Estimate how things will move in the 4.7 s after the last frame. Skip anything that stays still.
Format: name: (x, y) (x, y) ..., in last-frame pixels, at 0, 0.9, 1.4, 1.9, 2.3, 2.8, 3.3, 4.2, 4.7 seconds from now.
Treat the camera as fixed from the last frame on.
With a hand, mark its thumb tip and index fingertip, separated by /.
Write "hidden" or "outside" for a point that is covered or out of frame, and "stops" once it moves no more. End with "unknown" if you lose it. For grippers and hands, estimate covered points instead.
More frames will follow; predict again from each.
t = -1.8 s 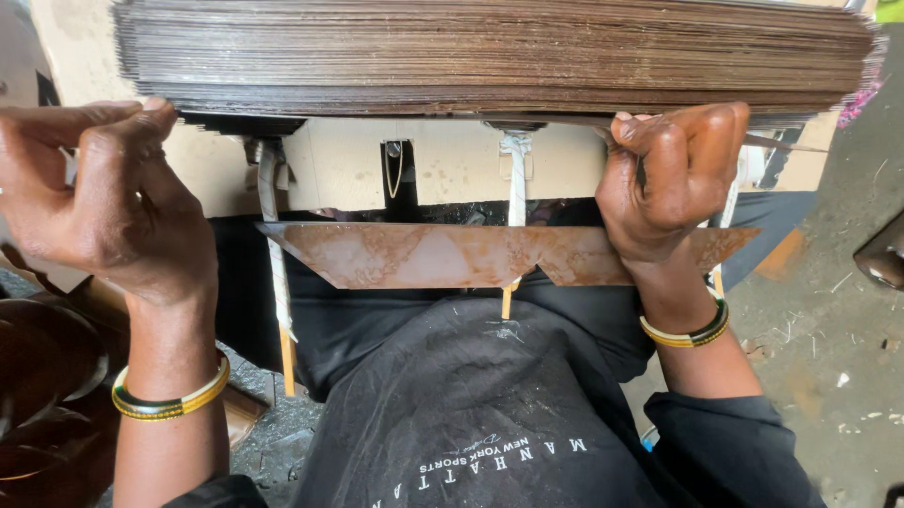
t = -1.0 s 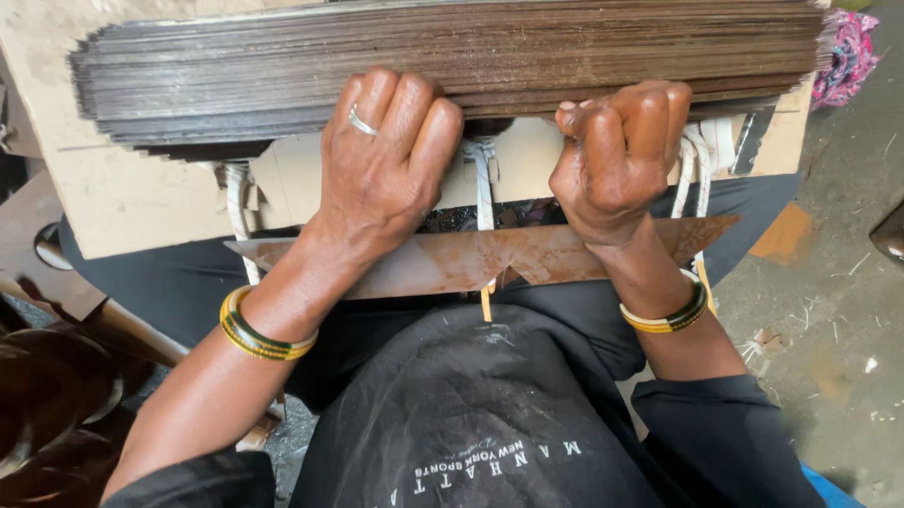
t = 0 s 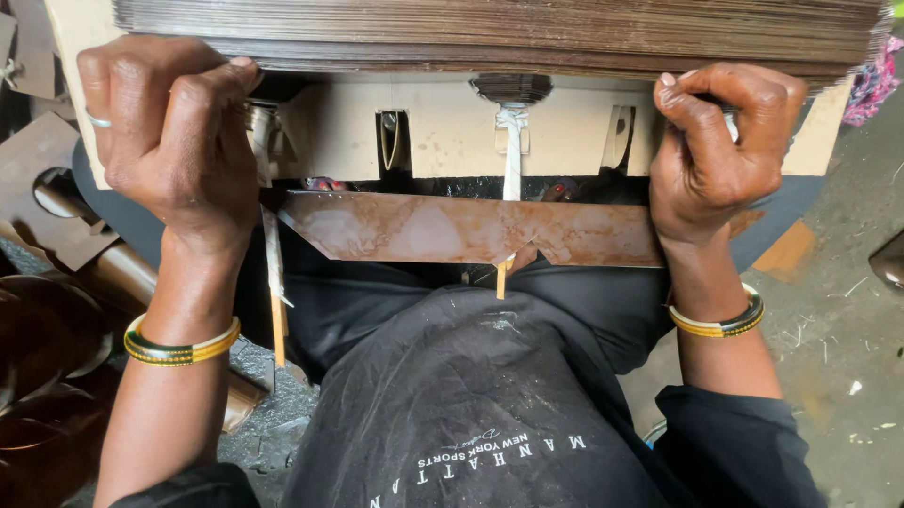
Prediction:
rust-mottled notched steel lamination strip: (508, 229) (508, 229) (508, 229) (508, 229) (515, 226) (519, 228) (527, 211) (511, 142) (489, 137)
left hand: (242, 99)/(239, 85) (292, 109)/(281, 80) (291, 109)/(282, 96) (291, 104)/(290, 89) (509, 274)/(509, 190) (507, 259)/(502, 195) (485, 203)/(520, 183) (395, 203)/(417, 160) (371, 211)/(377, 173)
right hand: (662, 82)/(666, 102) (703, 112)/(696, 107) (693, 93)/(697, 114) (690, 96)/(688, 105) (547, 262)/(573, 196) (547, 270)/(585, 199) (789, 185)/(780, 176) (700, 160)/(782, 113) (680, 160)/(711, 125)

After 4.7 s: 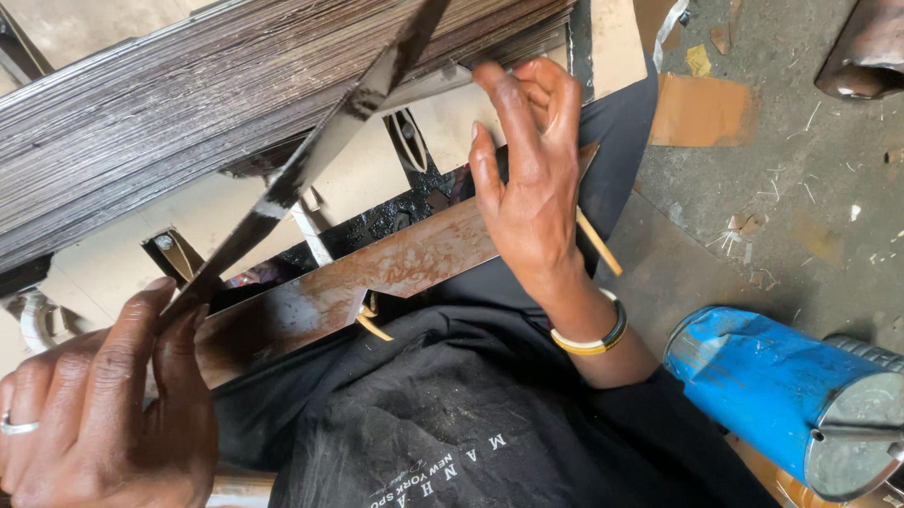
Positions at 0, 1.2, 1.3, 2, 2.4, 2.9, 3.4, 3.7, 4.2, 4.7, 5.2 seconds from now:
rust-mottled notched steel lamination strip: (282, 195) (307, 142) (307, 153) (302, 143) (303, 142) (304, 171) (315, 162) (317, 161) (329, 153) (324, 129) (262, 141)
left hand: (172, 339)/(147, 307) (255, 162)/(255, 123) (248, 192)/(262, 146) (245, 206)/(260, 159) (252, 196)/(266, 149) (237, 234)/(239, 188) (257, 213)/(261, 177) (263, 213)/(272, 170) (273, 208)/(288, 154) (257, 199)/(279, 120) (199, 203)/(177, 192)
right hand: (479, 129)/(479, 87) (641, 2)/outside outside outside unknown

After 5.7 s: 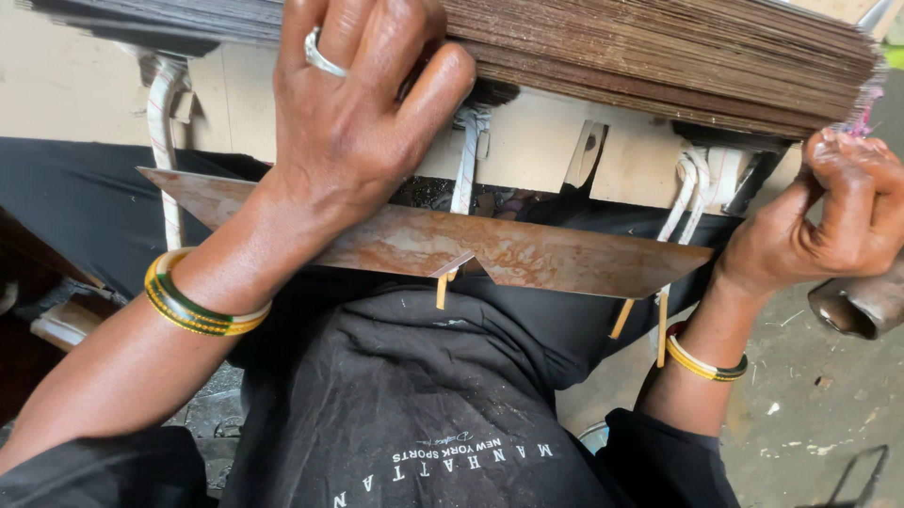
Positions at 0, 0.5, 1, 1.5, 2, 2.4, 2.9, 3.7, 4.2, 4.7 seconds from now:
rust-mottled notched steel lamination strip: (480, 80) (468, 64) (466, 68) hidden hidden hidden hidden hidden hidden hidden
rust-mottled notched steel lamination strip: (449, 240) (449, 240) (449, 240) (455, 238) (459, 233) (427, 224) (402, 186) (408, 73) (408, 67) (419, 82)
left hand: (418, 100)/(419, 86) (180, 76)/(176, 40) (158, 70)/(161, 15) (448, 289)/(436, 188) (453, 281)/(441, 211) (454, 271)/(454, 230) (53, 123)/(0, 97) outside (153, 66)/(149, 25) (283, 56)/(259, 67)
right hand: (825, 136)/(820, 142) (781, 153)/(775, 136) (751, 164)/(739, 146) (515, 273)/(553, 213) (491, 274)/(518, 219) (493, 271)/(544, 247) (513, 201)/(517, 205) (540, 127)/(533, 100) (594, 104)/(583, 130) (576, 106)/(568, 132)

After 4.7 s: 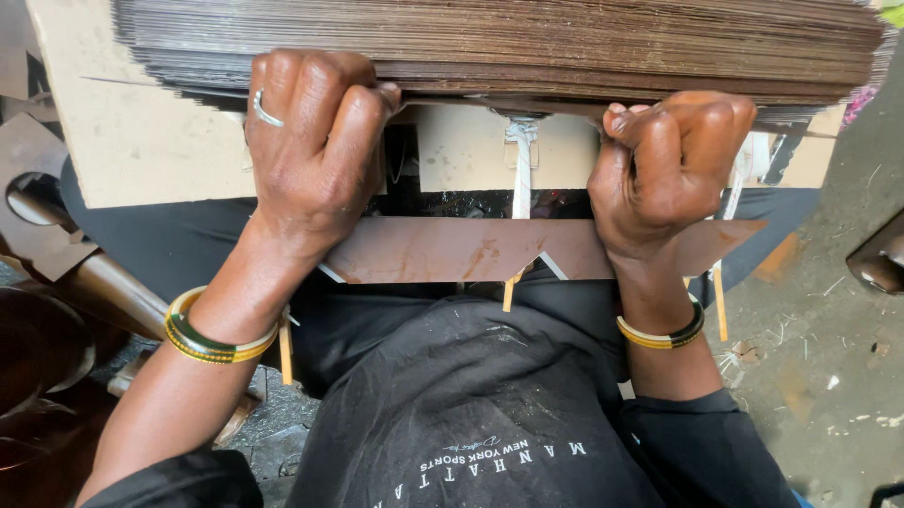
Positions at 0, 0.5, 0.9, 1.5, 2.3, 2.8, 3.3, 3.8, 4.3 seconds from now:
rust-mottled notched steel lamination strip: (487, 103) (489, 89) (495, 97) (508, 96) (538, 103) (534, 102) (539, 97) (535, 100) (530, 97)
knife with black taped handle: hidden hidden hidden hidden hidden (701, 155) (669, 195) (671, 192) outside
left hand: (387, 96)/(375, 107) (386, 109)/(380, 98) (384, 111)/(380, 107) (369, 102)/(380, 81) (497, 88)/(501, 84) (492, 95)/(498, 92) (509, 84)/(514, 73) (504, 91)/(503, 92) (478, 98)/(487, 85)
right hand: (626, 102)/(627, 125) (618, 81)/(626, 101) (604, 91)/(617, 111) (629, 121)/(654, 107) unknown

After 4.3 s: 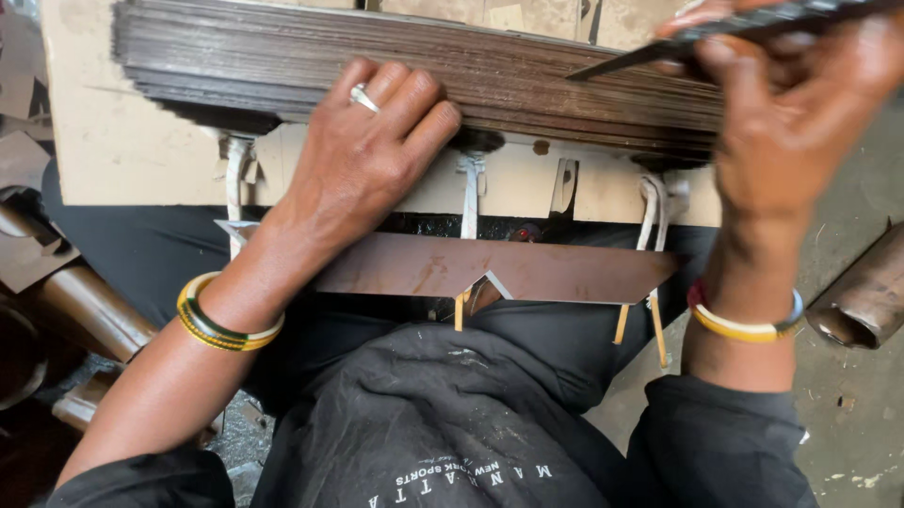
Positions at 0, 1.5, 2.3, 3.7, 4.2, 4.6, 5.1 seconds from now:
smooth brown notched steel lamination strip: (469, 262) (469, 262) (473, 265) (531, 169) (503, 174) (502, 170) (498, 157)
left hand: (421, 128)/(426, 116) (246, 149)/(236, 142) (460, 309)/(449, 248) (446, 175)/(471, 157) (468, 170)/(482, 160) (447, 174)/(473, 161) (449, 167)/(477, 152)
right hand: (718, 38)/(750, 18) (652, 162)/(649, 163) (505, 288)/(523, 243) (773, 185)/(775, 180) unknown

